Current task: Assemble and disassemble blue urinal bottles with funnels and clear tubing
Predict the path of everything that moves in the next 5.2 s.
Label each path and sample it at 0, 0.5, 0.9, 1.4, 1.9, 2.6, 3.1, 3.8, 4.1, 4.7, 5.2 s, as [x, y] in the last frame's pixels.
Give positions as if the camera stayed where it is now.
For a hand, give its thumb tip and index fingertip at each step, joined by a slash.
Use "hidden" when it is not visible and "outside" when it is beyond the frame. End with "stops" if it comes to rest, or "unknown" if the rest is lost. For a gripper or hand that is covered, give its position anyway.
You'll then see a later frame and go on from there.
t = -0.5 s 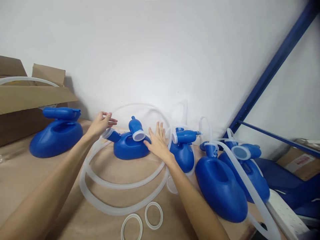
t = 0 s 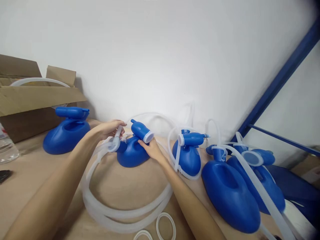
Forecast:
blue urinal bottle: [133, 153] [134, 156] [135, 159] [136, 163] [135, 161] [137, 161] [139, 162] stops
blue funnel: [142, 131] [143, 133] [145, 135] [145, 138] [145, 136] [147, 135] [150, 137] [151, 136] [151, 136] [153, 137] [154, 137]
left hand: [129, 124]/[125, 126] [118, 114]/[115, 115] [124, 119]/[121, 118] [127, 121]/[124, 120] [126, 118]/[122, 119] [131, 123]/[130, 122] [136, 125]/[134, 124] [130, 126]/[129, 127] [129, 126]/[125, 129] [128, 125]/[129, 122] [135, 129]/[135, 127]

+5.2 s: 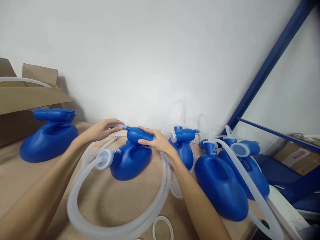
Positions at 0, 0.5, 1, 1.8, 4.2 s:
blue urinal bottle: [130, 163] [130, 163] [130, 163] [130, 163] [131, 153]
blue funnel: [139, 136] [140, 136] [139, 139] [140, 136] [138, 129]
clear corrugated tube with cap: [158, 199] [160, 197] [160, 199] [168, 207] [153, 203]
left hand: [125, 129]/[125, 127] [128, 128]/[126, 133] [132, 124]/[123, 136] [120, 129]/[124, 136] [120, 153]/[128, 138]
right hand: [137, 141]/[137, 126] [137, 142]/[136, 126] [137, 146]/[135, 128] [136, 141]/[137, 127] [135, 130]/[150, 119]

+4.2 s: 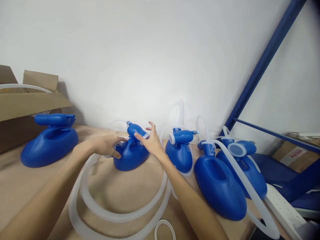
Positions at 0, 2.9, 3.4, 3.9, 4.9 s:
blue urinal bottle: [131, 155] [138, 141] stops
blue funnel: [138, 132] [144, 129] stops
clear corrugated tube with cap: [151, 202] [159, 204] stops
blue urinal bottle: [49, 147] hidden [126, 174] [130, 178] [133, 181]
blue funnel: [54, 120] hidden [156, 143] [145, 151] [147, 152]
white plastic ring: [165, 231] hidden hidden hidden [167, 162]
right hand: [135, 133]/[149, 121] [163, 221]/[155, 223] [167, 233]/[157, 219] [169, 212]/[159, 211] [161, 160]/[157, 159]

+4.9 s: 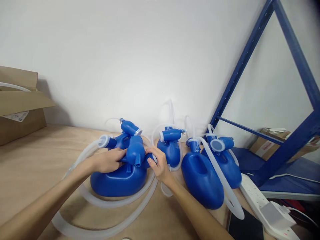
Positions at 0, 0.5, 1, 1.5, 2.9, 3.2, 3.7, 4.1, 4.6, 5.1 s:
blue urinal bottle: [119, 178] [120, 179] [120, 178] [122, 174] [127, 181] [128, 186] stops
blue funnel: [135, 150] [137, 151] [138, 150] [139, 150] [141, 145] [140, 141] [149, 151] [142, 150] [143, 155] [144, 153]
white plastic ring: [154, 159] [154, 156] [154, 155] [160, 154] [160, 154] [160, 154] [160, 154] [160, 154] hidden hidden
white plastic ring: [126, 239] [126, 239] [126, 239] hidden [147, 158] [149, 152] [162, 130] [162, 139] [161, 145] [162, 145]

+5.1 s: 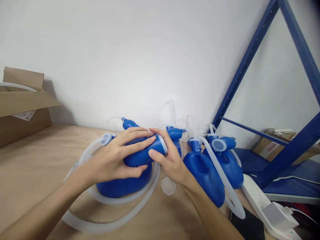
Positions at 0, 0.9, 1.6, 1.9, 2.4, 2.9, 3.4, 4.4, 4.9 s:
blue urinal bottle: [123, 185] [125, 177] [121, 175] [140, 166] [138, 168] [126, 169] [122, 170] [114, 174] [109, 176]
blue funnel: [144, 151] [140, 140] [131, 144] [138, 141] [139, 139] [132, 142] [130, 142] [124, 147] [123, 144]
clear corrugated tube with cap: [102, 228] [102, 228] [102, 228] [102, 228] [102, 228] [100, 230] [101, 217] [92, 237] hidden
white plastic ring: hidden [160, 154] [153, 157] [165, 147] [169, 144] [157, 150] [154, 152] [148, 155] [149, 155]
left hand: [144, 160]/[157, 139] [143, 144]/[129, 146] [135, 148]/[124, 153] [122, 139]/[111, 154] [91, 132]/[86, 144] [91, 151]/[92, 154] [85, 125]/[85, 124] [119, 116]/[122, 116] unknown
right hand: [149, 150]/[149, 129] [151, 164]/[149, 149] [143, 161]/[145, 153] [156, 147]/[159, 146] [159, 143]/[161, 144] [147, 149]/[150, 148] [143, 153]/[146, 148] [139, 156]/[142, 138] [139, 155]/[138, 137]

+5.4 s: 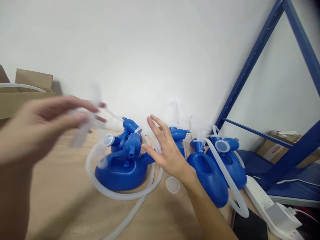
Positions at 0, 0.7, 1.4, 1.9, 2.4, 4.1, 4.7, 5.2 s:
clear corrugated tube with cap: hidden [107, 215] [150, 190] [149, 191] [146, 190] stops
right hand: [144, 146]/[144, 118] [135, 180]/[129, 147] [266, 161]/[233, 117] [173, 172]/[171, 143] [156, 157]/[159, 143] [143, 160]/[143, 149] [158, 167]/[160, 168] [144, 164]/[154, 146]

